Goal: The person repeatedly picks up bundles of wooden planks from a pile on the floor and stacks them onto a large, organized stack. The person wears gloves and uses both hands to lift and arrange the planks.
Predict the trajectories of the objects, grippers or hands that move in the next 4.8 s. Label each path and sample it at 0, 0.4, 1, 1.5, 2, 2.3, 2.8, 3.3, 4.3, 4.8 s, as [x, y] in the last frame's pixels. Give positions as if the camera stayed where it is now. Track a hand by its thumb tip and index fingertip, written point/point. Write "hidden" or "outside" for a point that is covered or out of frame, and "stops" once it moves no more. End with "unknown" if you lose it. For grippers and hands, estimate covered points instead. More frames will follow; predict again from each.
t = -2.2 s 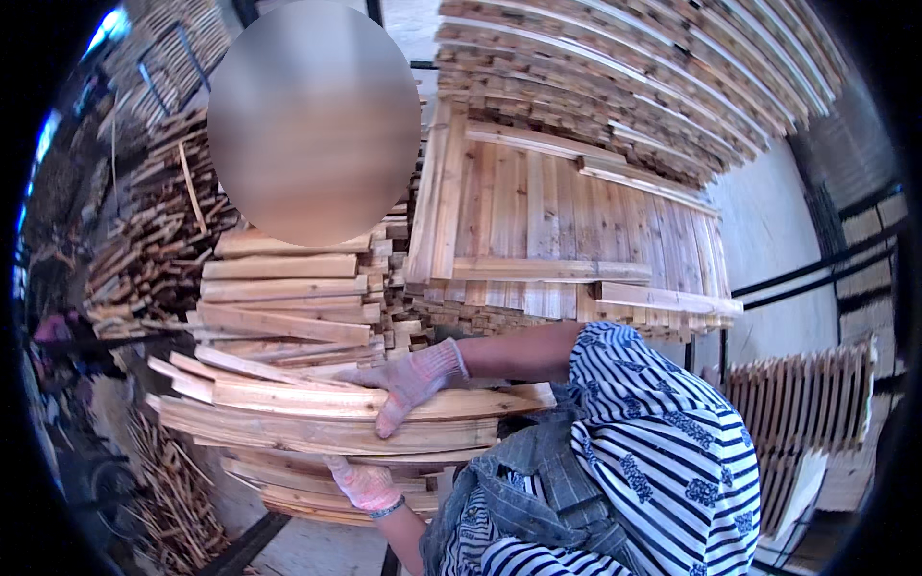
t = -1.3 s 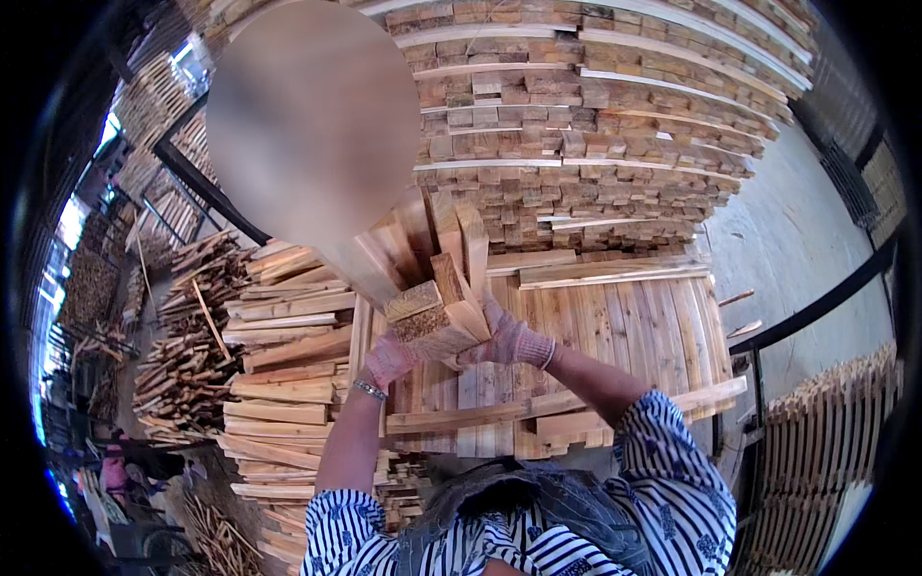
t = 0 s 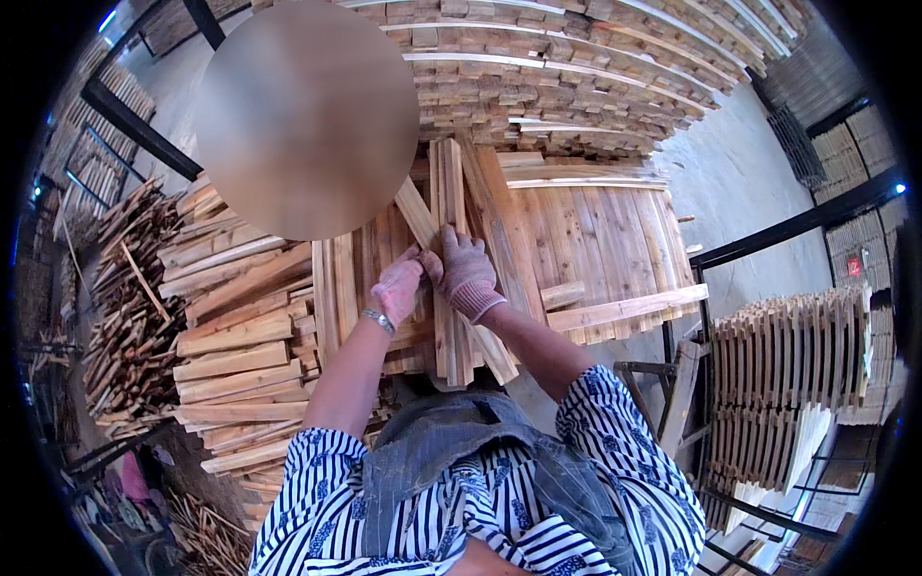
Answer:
bundle of wooden planks: [468, 259] [473, 256] [451, 257] [422, 257] [423, 262] [440, 251] [483, 256] [487, 255] [450, 271] [395, 287]
long pale wooden plank: hidden [547, 243] [587, 259] [580, 253] stops
left hand: [429, 261]/[433, 243] [464, 264]/[416, 241] [415, 252]/[386, 244] [372, 271]/[338, 240] [341, 263]/[318, 258] [340, 262]/[323, 261] [341, 263]/[323, 258] [345, 260]/[323, 255] [342, 263]/[321, 260] [338, 264]/[327, 264]
right hand: [429, 261]/[452, 229] [543, 279]/[553, 245] [569, 280]/[583, 251] [406, 265]/[430, 237] [370, 280]/[385, 243] [391, 250]/[417, 220] [476, 251]/[496, 237] [471, 256]/[494, 232] [440, 261]/[471, 242] [488, 246]/[512, 225]

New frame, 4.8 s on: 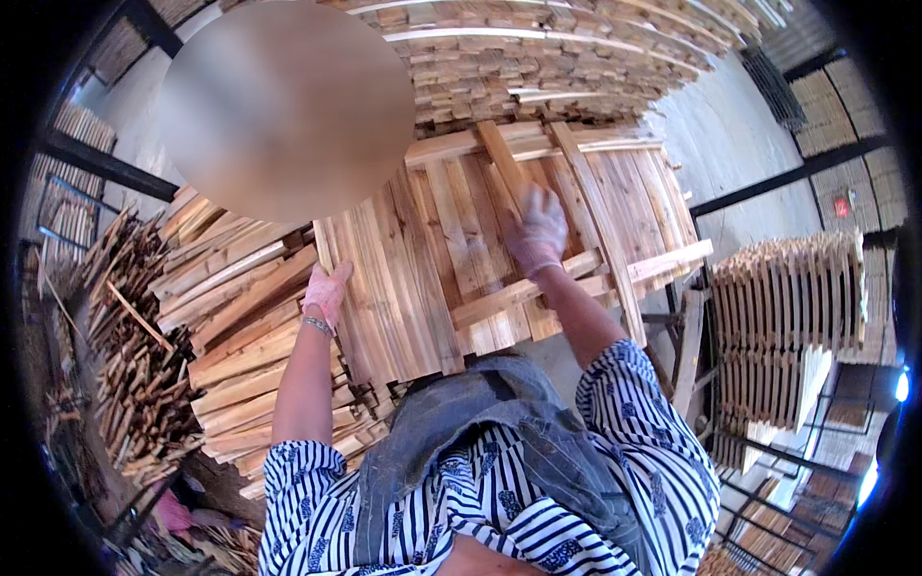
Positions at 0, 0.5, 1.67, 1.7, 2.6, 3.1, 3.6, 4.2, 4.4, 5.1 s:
bundle of wooden planks: [411, 276] [397, 258] stops
long pale wooden plank: [605, 228] [605, 228] [395, 294] [394, 297] [393, 285] stops
bundle of mixed-tone wooden planks: hidden hidden [395, 534] [395, 534] [380, 547] [379, 553] [400, 556] outside [467, 541] [653, 91]
left hand: [348, 263]/[334, 263] [344, 259]/[331, 267] [461, 465]/[449, 470] [464, 477]/[456, 482] [442, 521]/[447, 507] [413, 526]/[414, 515] [440, 516]/[432, 505] outside/[415, 547] [425, 557]/[404, 522] [637, 202]/[601, 154]
right hand: [502, 222]/[524, 199] [413, 254]/[436, 228] [369, 273]/[350, 250] [370, 275]/[352, 252] [385, 512]/[362, 492] [387, 528]/[365, 494] [429, 523]/[394, 489] [481, 557]/[414, 523] [529, 527]/[451, 485] [653, 216]/[651, 115]

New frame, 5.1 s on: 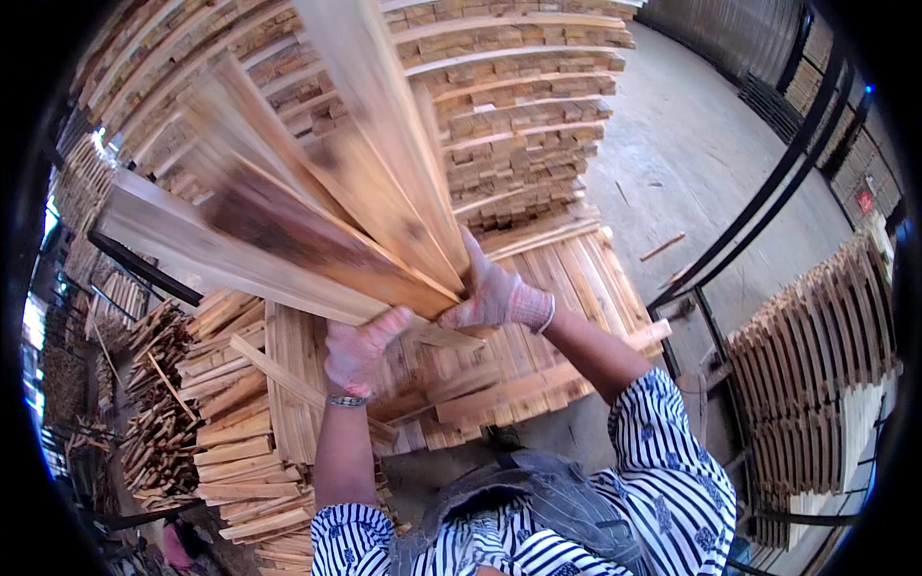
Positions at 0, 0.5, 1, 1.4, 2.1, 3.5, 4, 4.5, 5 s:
long pale wooden plank: [310, 392] [310, 392] [310, 392] [310, 392] [310, 392] [293, 416] stops
bundle of mixed-tone wooden planks: [353, 223] [395, 234] [495, 305] [515, 318] [505, 323] hidden hidden hidden hidden
narrow tan wooden plank: hidden hidden hidden hidden [522, 328] [522, 328] [522, 328] [516, 320] [543, 294]
left hand: [406, 320]/[378, 284] [432, 310]/[427, 287] [505, 333]/[507, 310] [503, 313]/[458, 315] [347, 376]/[317, 362] [311, 389]/[283, 369] [312, 391]/[286, 372] [304, 388]/[280, 369] [294, 393]/[272, 375]
right hand: [437, 329]/[446, 223] [444, 325]/[455, 266] [538, 331]/[556, 290] [565, 325]/[578, 282] [482, 334]/[499, 292] [348, 363]/[362, 350] [368, 351]/[382, 346] [487, 323]/[501, 299] [543, 313]/[541, 280]

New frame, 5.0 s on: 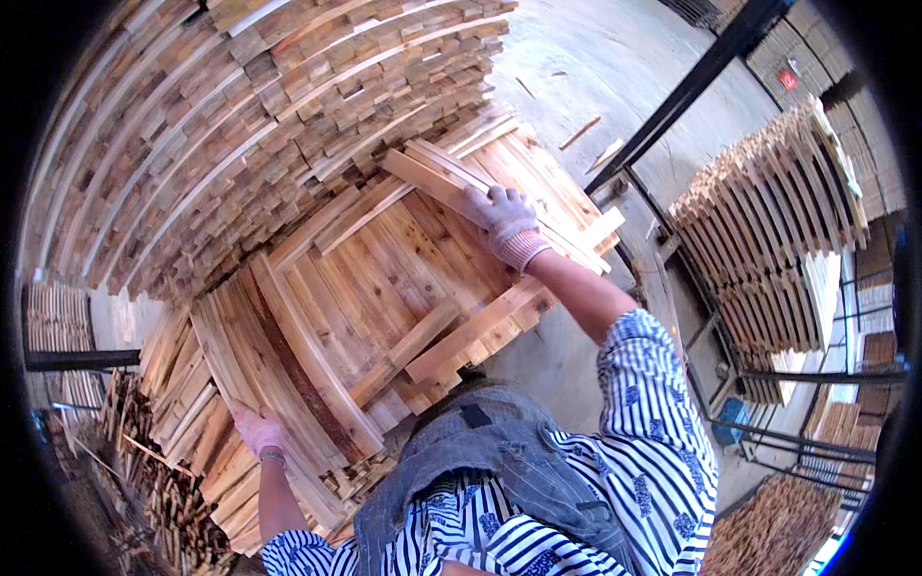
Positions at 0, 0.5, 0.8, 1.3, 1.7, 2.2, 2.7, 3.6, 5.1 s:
plank with dark bark edge: [292, 367] [292, 367] [292, 367] [292, 367] [292, 367] [292, 367] [292, 367] [292, 367] [313, 395]
narrow tan wooden plank: [483, 209] [493, 210] [447, 257] [347, 351] [339, 338] [357, 322] [365, 325] [399, 283] [399, 283]
left hand: [261, 411]/[232, 402] [263, 410]/[234, 402] [266, 409]/[235, 399] [265, 402]/[241, 396] [270, 402]/[242, 395] [273, 402]/[241, 394] [272, 403]/[241, 394] [332, 432]/[295, 400] [325, 399]/[270, 391]
right hand: [487, 229]/[474, 193] [496, 225]/[495, 184] [430, 260]/[422, 248] [310, 324]/[324, 313] [318, 336]/[326, 290] [332, 317]/[354, 294] [343, 312]/[357, 298] [360, 354]/[363, 326] [333, 351]/[334, 325]

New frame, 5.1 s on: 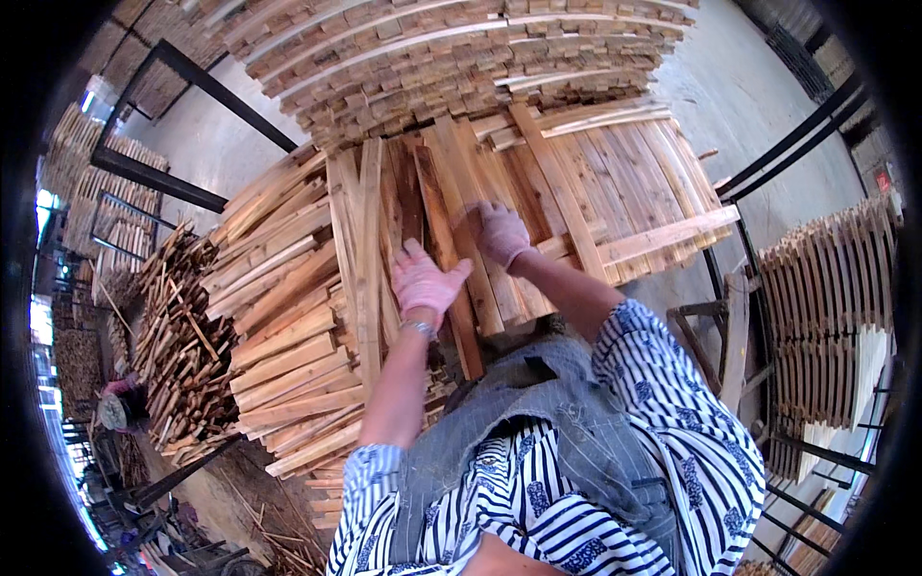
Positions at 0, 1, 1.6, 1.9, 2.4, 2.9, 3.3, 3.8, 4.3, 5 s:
plank with dark bark edge: [445, 262] [415, 273] [433, 268] [458, 236] [307, 437] outside [546, 538] hidden hidden hidden
left hand: [459, 268]/[399, 244] [413, 260]/[400, 252] [432, 253]/[423, 251] [467, 243]/[448, 227] [477, 440]/[415, 469] outside [543, 545]/[542, 541] outside [526, 565]/[524, 563] [498, 515]/[500, 504]
right hand: [476, 233]/[485, 210] [545, 220]/[553, 189] [468, 250]/[469, 232] [497, 244]/[498, 219] [464, 276]/[446, 256] [510, 471]/[490, 483] [523, 487]/[514, 481] [528, 476]/[520, 469] [539, 482]/[532, 475] [522, 448]/[523, 433]

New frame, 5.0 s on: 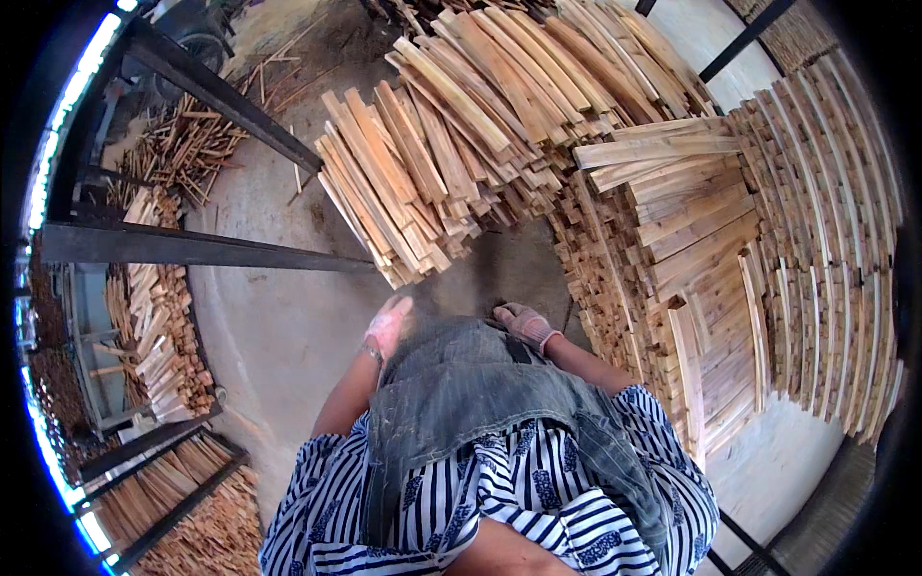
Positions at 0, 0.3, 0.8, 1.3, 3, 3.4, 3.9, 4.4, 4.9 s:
bundle of pale wooden planks: [375, 194] [375, 194] [377, 192] [371, 197] [394, 229] [408, 235] [461, 160] [702, 147] [816, 121]
left hand: [405, 298]/[412, 299] [395, 249]/[394, 254] [386, 195]/[369, 213] [368, 196]/[346, 216] [409, 261]/[422, 260] [390, 265]/[412, 269] [400, 152]/[420, 153] [692, 175]/[685, 129] [793, 192]/[793, 144]
right hand: [497, 310]/[501, 311] [504, 288]/[502, 301] [438, 243]/[446, 260] [405, 232]/[407, 255] [426, 252]/[445, 260] [418, 265]/[424, 261] [489, 211]/[495, 172] [702, 265]/[730, 223] [772, 214]/[802, 204]

